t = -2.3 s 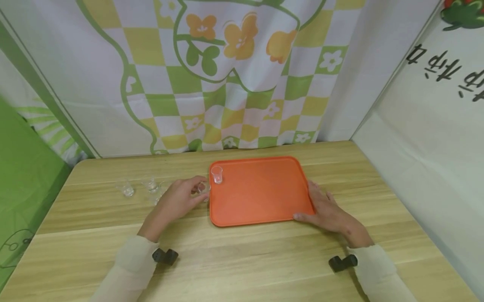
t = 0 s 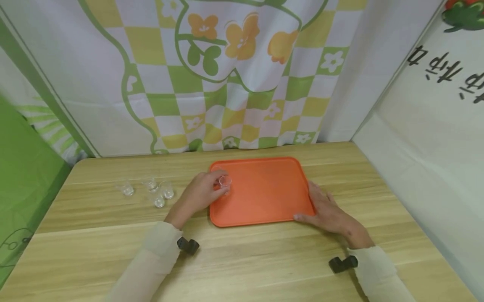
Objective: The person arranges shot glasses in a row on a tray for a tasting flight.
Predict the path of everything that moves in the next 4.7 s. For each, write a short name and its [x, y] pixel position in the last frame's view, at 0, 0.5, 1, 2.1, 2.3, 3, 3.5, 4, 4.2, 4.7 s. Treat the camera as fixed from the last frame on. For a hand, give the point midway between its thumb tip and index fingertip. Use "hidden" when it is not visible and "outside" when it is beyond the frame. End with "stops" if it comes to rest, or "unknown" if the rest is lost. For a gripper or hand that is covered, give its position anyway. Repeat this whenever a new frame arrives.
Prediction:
clear shot glass: [225, 185] [228, 183] [231, 182] [233, 179] stops
left hand: [233, 183] [236, 182] [238, 180] [241, 176] [241, 175] [239, 172] stops

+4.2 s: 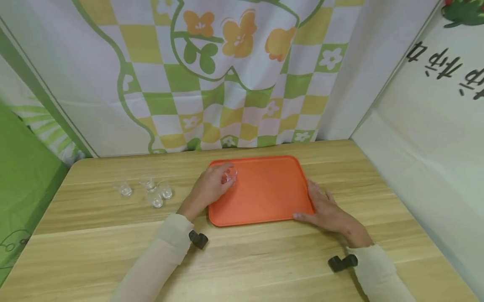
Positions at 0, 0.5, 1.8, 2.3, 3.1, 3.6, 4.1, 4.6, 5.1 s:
left hand: [238, 171] [235, 171] [201, 181] [190, 183] [180, 183] [175, 183] [171, 183] stops

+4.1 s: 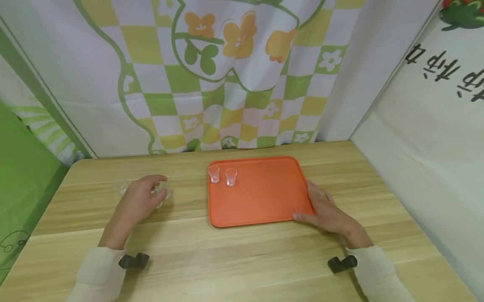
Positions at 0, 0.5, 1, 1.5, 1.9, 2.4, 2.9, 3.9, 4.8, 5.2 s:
clear shot glass: [164, 190] [164, 190] [164, 191] [167, 188] [174, 187] [183, 187] [193, 186] [211, 187] [220, 187] [223, 186]
left hand: [171, 184] [169, 184] [170, 183] [174, 180] [180, 180] [192, 180] [204, 180] [218, 183] [228, 183] [231, 183]

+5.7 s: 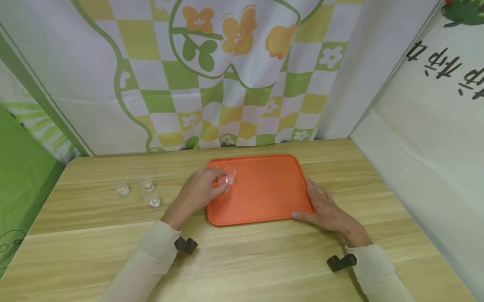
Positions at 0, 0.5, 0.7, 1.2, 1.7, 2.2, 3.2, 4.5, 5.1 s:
clear shot glass: [223, 184] [225, 182] [227, 182] [234, 180] [240, 177] stops
left hand: [231, 180] [232, 179] [234, 178] [242, 176] [248, 173] [250, 169] [252, 171] [239, 173] [224, 177]

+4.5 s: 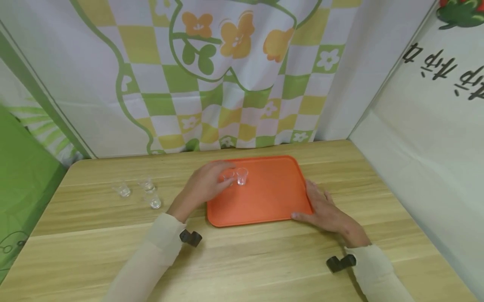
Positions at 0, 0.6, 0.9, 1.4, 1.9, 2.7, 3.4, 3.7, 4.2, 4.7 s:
left hand: [239, 174] [223, 178] [214, 179] [197, 180] [186, 177] [179, 177] [171, 182] [170, 187] [166, 191] [163, 194]

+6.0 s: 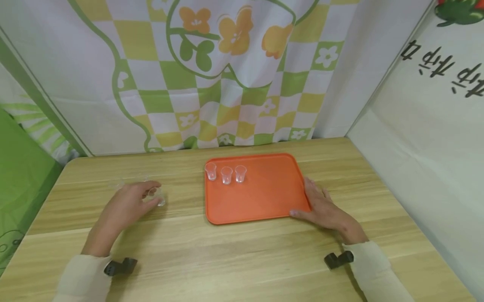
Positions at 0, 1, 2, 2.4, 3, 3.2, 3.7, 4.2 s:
clear shot glass: [158, 197] [178, 193] [194, 190] [198, 189] [202, 187] [205, 186] [211, 185] [221, 185]
left hand: [167, 191] [186, 187] [203, 185] [205, 184] [212, 183] [213, 183] [220, 182] [230, 183]

